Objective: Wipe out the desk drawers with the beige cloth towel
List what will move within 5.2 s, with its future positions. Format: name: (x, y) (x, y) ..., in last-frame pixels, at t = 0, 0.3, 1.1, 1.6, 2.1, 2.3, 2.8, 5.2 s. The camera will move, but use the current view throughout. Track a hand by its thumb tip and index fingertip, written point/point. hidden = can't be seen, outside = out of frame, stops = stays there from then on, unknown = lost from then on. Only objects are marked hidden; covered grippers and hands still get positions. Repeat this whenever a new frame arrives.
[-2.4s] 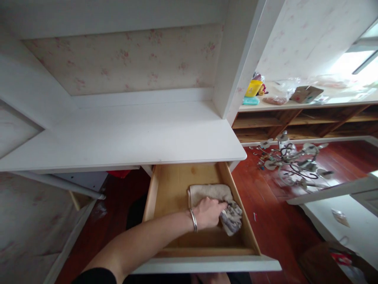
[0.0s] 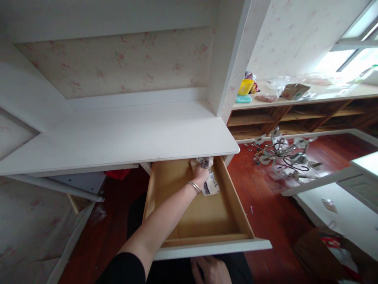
beige patterned cloth towel: (206, 175) (218, 176) (197, 232) (158, 212) (162, 177) (157, 184) (153, 235) (193, 184)
left hand: (211, 168)/(210, 168) (221, 179)/(222, 177) (185, 232)/(185, 234) (157, 211)/(157, 214) (157, 177)/(158, 179) (152, 187)/(157, 187) (132, 247)/(151, 236) (190, 182)/(192, 168)
right hand: (198, 262)/(192, 265) (198, 264)/(193, 266) (198, 261)/(193, 267) (198, 262)/(193, 267) (198, 262)/(193, 267) (198, 262)/(193, 268) (197, 262)/(191, 265) (196, 249)/(190, 251)

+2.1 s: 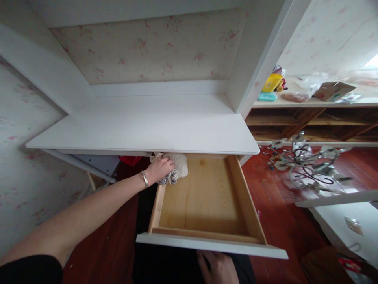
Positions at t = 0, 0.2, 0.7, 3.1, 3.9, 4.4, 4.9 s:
beige patterned cloth towel: (174, 168) (170, 174) (164, 221) (209, 179) (185, 209) (262, 212) (169, 199)
white-fronted wooden desk drawer: (204, 202) (204, 202) (205, 203) (205, 201) (202, 192) (199, 186) (208, 171)
left hand: (169, 167)/(170, 169) (164, 176)/(169, 177) (144, 228)/(162, 221) (206, 176)/(208, 163) (189, 218)/(202, 199) (261, 214)/(270, 202) (143, 183)/(145, 178)
right hand: (203, 254)/(197, 257) (203, 254)/(198, 258) (202, 254)/(196, 255) (202, 241)/(196, 242) unknown

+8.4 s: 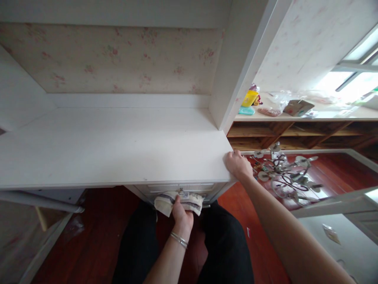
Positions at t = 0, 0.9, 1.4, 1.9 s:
beige patterned cloth towel: (178, 203) (149, 202) (198, 202) (211, 205)
left hand: (180, 195)/(181, 190) (148, 196)/(146, 187) (195, 193)/(199, 185) (209, 198)/(208, 194)

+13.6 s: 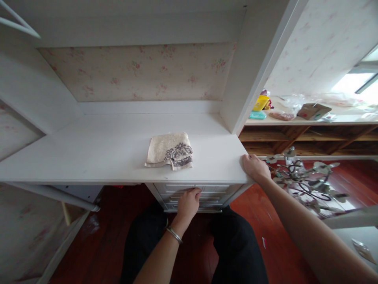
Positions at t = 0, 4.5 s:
beige patterned cloth towel: (170, 151) (209, 200)
white-fronted wooden desk drawer: (194, 189) (204, 252)
left hand: (199, 194)/(202, 193) outside
right hand: (246, 156)/(246, 160) (217, 212)/(208, 201)

